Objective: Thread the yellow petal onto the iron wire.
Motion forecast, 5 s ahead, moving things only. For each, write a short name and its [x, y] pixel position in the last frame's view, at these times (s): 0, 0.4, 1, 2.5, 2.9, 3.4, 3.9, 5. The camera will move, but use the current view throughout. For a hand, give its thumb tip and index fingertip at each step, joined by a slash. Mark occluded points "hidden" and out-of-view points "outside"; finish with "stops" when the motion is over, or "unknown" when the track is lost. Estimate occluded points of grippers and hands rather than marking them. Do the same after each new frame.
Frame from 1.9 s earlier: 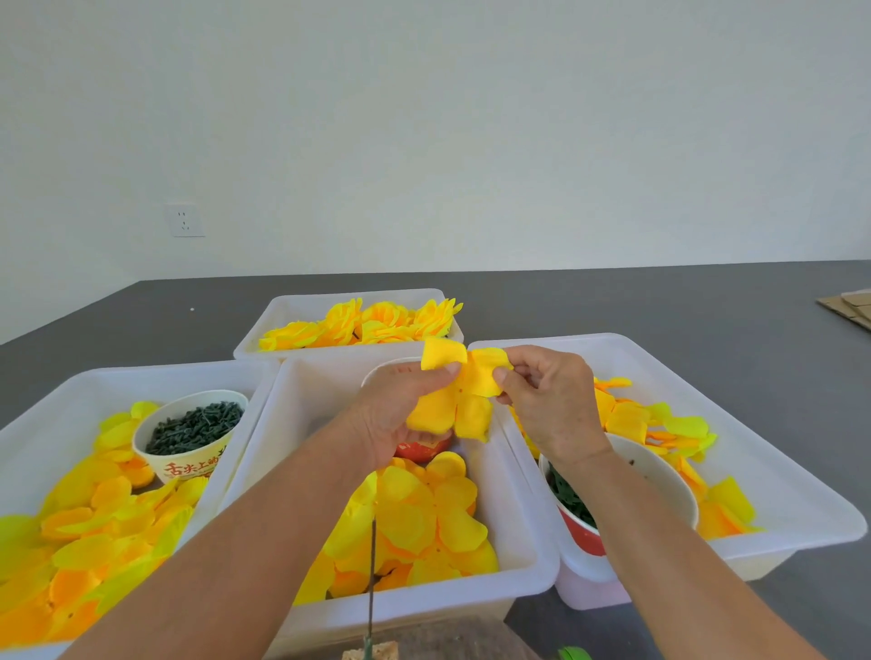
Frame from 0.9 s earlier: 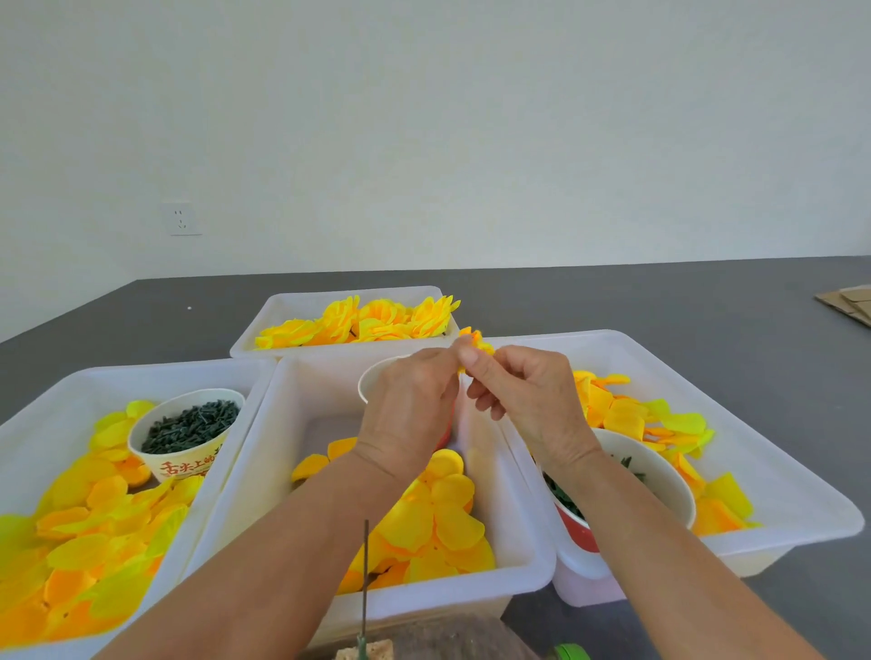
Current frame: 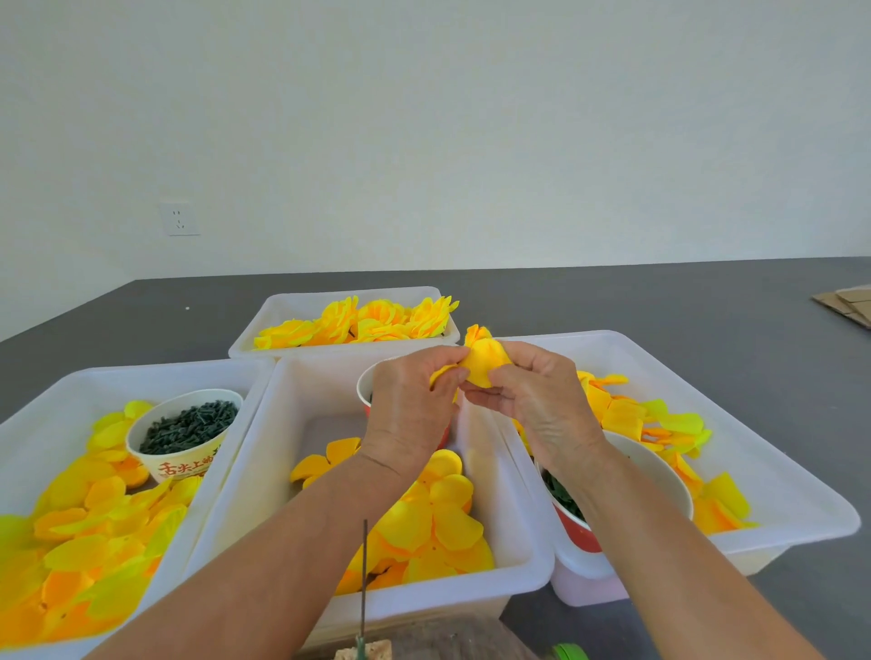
yellow-orange fabric petal: [479, 358] [476, 365] [446, 352] [448, 407] [453, 403] [468, 368] [467, 398] [466, 406]
left hand: [458, 360]/[461, 343] [465, 373]/[462, 342] [432, 345]/[440, 341] [468, 369]/[463, 364] [465, 378]/[459, 373] [480, 380]/[475, 365] [476, 375]/[472, 349] [474, 363]/[469, 358]
right hand: [480, 374]/[467, 354] [494, 358]/[496, 383] [492, 344]/[500, 351] [461, 377]/[460, 367] [469, 370]/[477, 376] [478, 356]/[466, 374] [469, 352]/[473, 371] [467, 360]/[471, 375]

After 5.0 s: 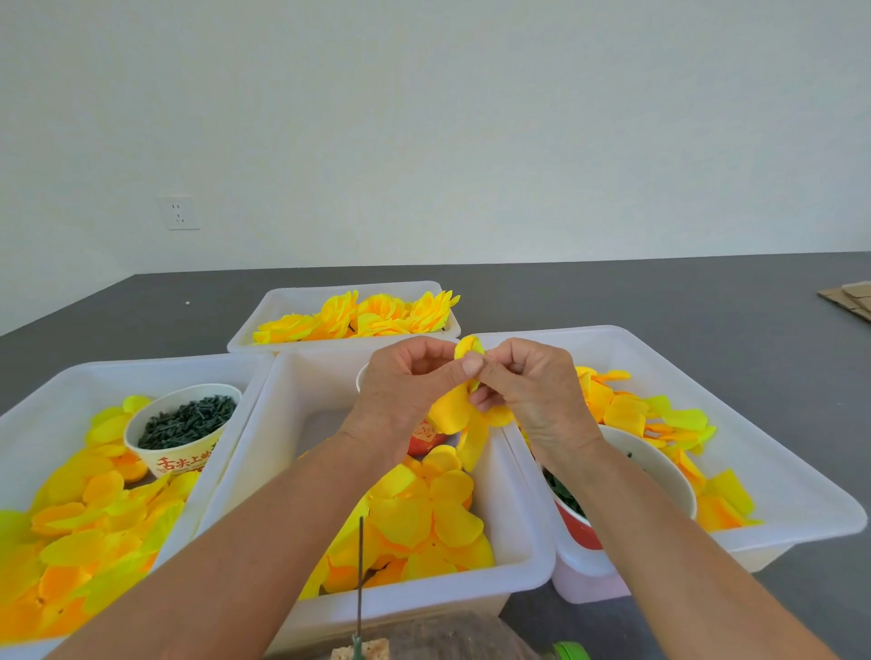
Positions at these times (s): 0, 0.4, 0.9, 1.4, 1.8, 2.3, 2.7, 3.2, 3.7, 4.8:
yellow-orange fabric petal: [467, 401] [454, 399] [436, 367] [424, 349] [427, 347] [440, 355] [446, 357] [450, 360] [473, 369] [449, 367]
yellow-green fabric petal: hidden hidden [493, 345] [517, 353] [541, 359] [567, 364] [563, 375] hidden hidden hidden
left hand: [475, 358]/[469, 353] [458, 356]/[454, 350] [411, 344]/[407, 347] [390, 340]/[385, 340] [388, 338]/[380, 340] [403, 337]/[400, 342] [408, 334]/[404, 341] [415, 336]/[410, 343] [468, 347]/[459, 354] [428, 345]/[421, 347]
right hand: [467, 354]/[472, 370] [468, 349]/[463, 365] [489, 347]/[492, 345] [534, 334]/[533, 344] [565, 334]/[567, 347] [574, 331]/[578, 349] [580, 370]/[585, 342] [535, 342]/[533, 340] [452, 350]/[470, 357] [510, 327]/[509, 345]

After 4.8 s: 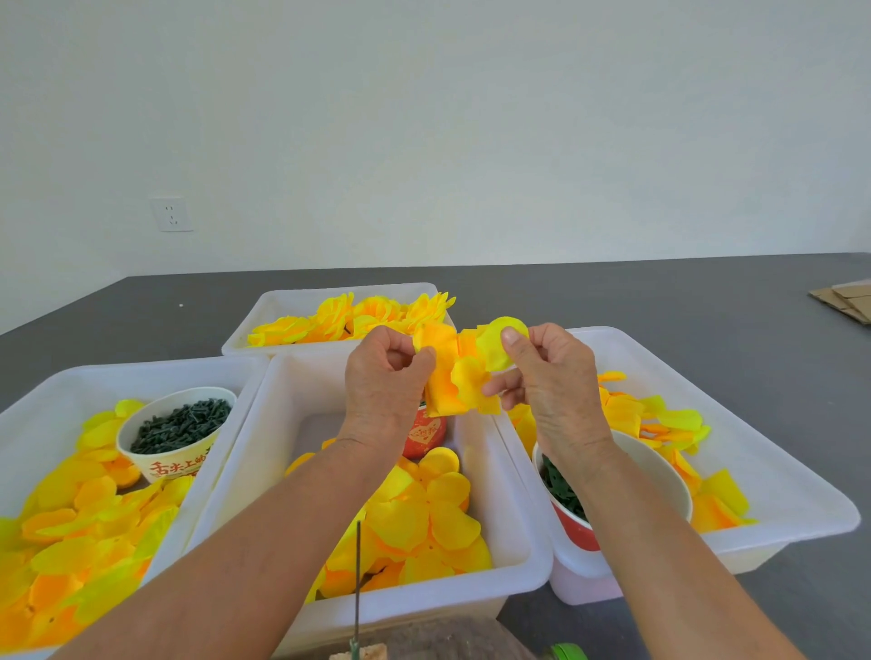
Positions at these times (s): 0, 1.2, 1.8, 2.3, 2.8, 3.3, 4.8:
yellow-orange fabric petal: [445, 369] [440, 345] [469, 358] [569, 350] [580, 374] hidden hidden
yellow-green fabric petal: [493, 351] [535, 361] hidden hidden hidden hidden hidden
left hand: [424, 347]/[417, 349] [403, 334]/[395, 343] [433, 342]/[426, 354] [438, 342]/[442, 352] [440, 342]/[440, 352] [369, 312]/[376, 322] [191, 429]/[195, 417]
right hand: [506, 329]/[505, 346] [553, 366]/[536, 352] [530, 321]/[498, 359] [589, 337]/[585, 348] [594, 395]/[628, 368] [562, 367]/[573, 351] [335, 403]/[330, 417]

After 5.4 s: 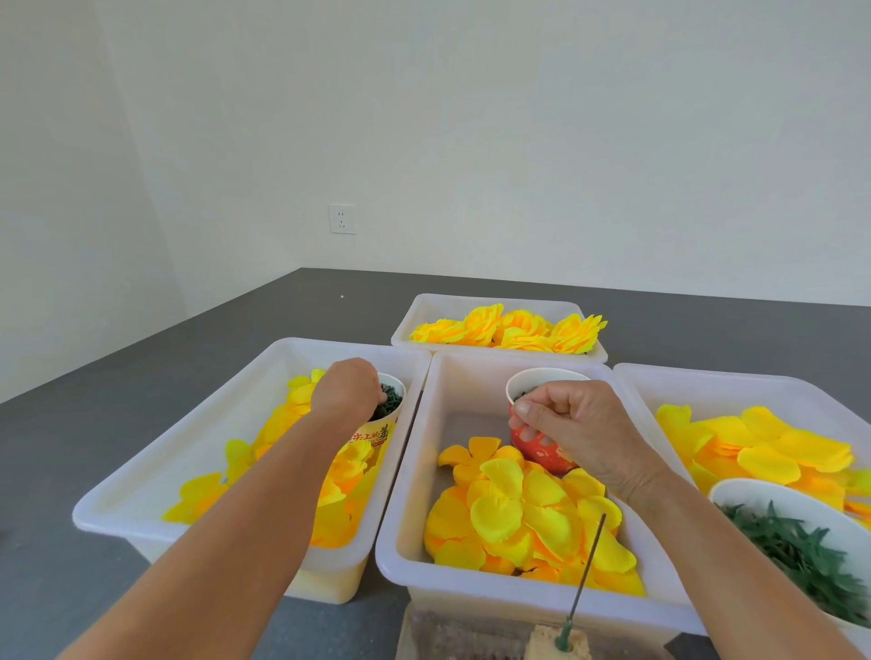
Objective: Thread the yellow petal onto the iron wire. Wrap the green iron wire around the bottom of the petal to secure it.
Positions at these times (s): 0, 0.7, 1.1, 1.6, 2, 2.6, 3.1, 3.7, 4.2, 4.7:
small dark green plastic piece: hidden [401, 350] [487, 325] [562, 372] [675, 441] [660, 518] [627, 515] [620, 516] [611, 526] [580, 584]
left hand: [374, 387]/[366, 395] [396, 342]/[400, 339] [476, 324]/[483, 317] [590, 393]/[604, 389] [611, 479]/[606, 448] [625, 537]/[642, 545] [623, 534]/[628, 538] [620, 536]/[620, 550] [611, 545]/[618, 557] [550, 556]/[586, 557]
right hand: [517, 405]/[511, 417] [521, 406]/[515, 417] [583, 362]/[583, 349] [590, 383]/[606, 358] [672, 413]/[678, 434] [655, 530]/[628, 491] [630, 532]/[599, 499] [624, 528]/[595, 492] [593, 535]/[598, 516] [558, 600]/[564, 590]

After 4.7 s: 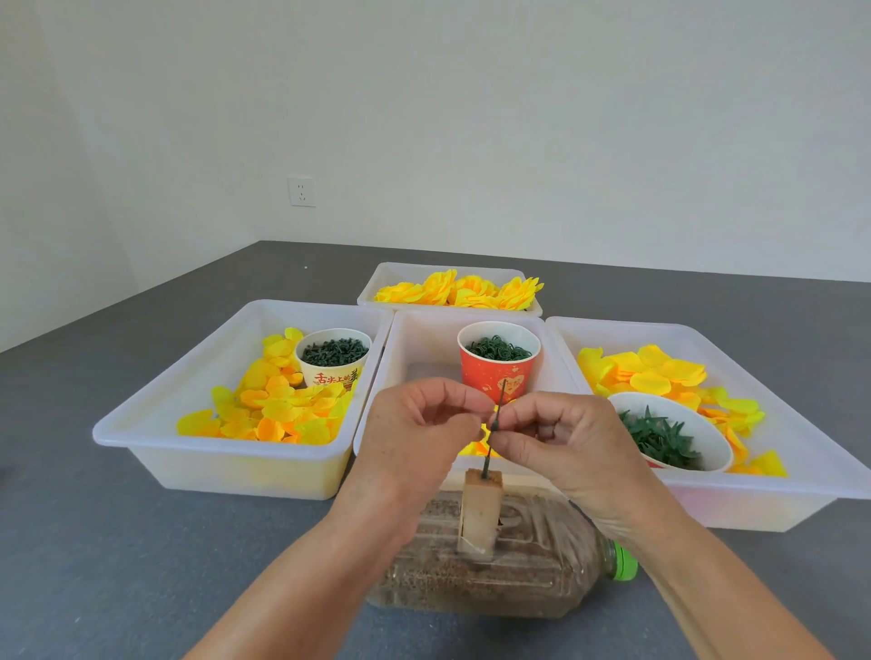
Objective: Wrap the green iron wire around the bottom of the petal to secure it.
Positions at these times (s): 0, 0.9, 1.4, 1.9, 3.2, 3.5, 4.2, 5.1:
small dark green plastic piece: [493, 425] [491, 438] stops
small yellow four-lobed petal: hidden hidden hidden hidden [499, 308] [514, 326] [515, 366] [504, 390]
left hand: [477, 420]/[498, 410] [497, 433]/[504, 445] [320, 410]/[300, 411] [302, 406]/[308, 409] [484, 328]/[486, 328] [491, 317]/[496, 317] [502, 353]/[491, 347] [497, 372]/[490, 363]
right hand: [482, 446]/[484, 434] [480, 456]/[485, 458] [484, 463]/[488, 460] [486, 462]/[489, 463] [496, 322]/[496, 312] [510, 335]/[515, 316] [545, 363]/[546, 312] [502, 382]/[506, 368]

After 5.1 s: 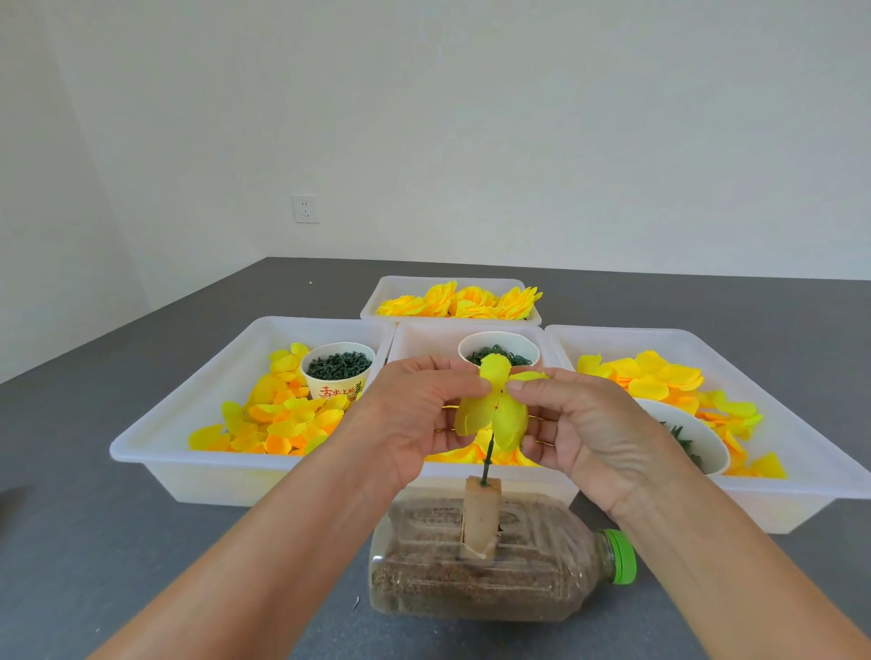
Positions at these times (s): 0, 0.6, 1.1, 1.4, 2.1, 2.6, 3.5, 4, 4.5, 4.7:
small yellow four-lobed petal: [498, 400] [496, 404] [504, 406] [504, 418] [490, 450] [490, 452] [490, 468] [489, 473] [491, 454] [492, 461]
left hand: [491, 383]/[484, 374] [495, 384]/[489, 377] [505, 384]/[496, 377] [500, 399]/[503, 387] [486, 437]/[476, 408] [485, 450]/[480, 414] [480, 461]/[478, 434] [480, 449]/[476, 434] [487, 429]/[484, 430] [483, 444]/[484, 426]
right hand: [496, 392]/[499, 378] [495, 391]/[494, 379] [498, 386]/[500, 362] [494, 400]/[492, 380] [486, 442]/[486, 417] [489, 451]/[479, 422] [488, 464]/[483, 427] [487, 460]/[479, 441] [492, 454]/[486, 441] [491, 454]/[485, 440]

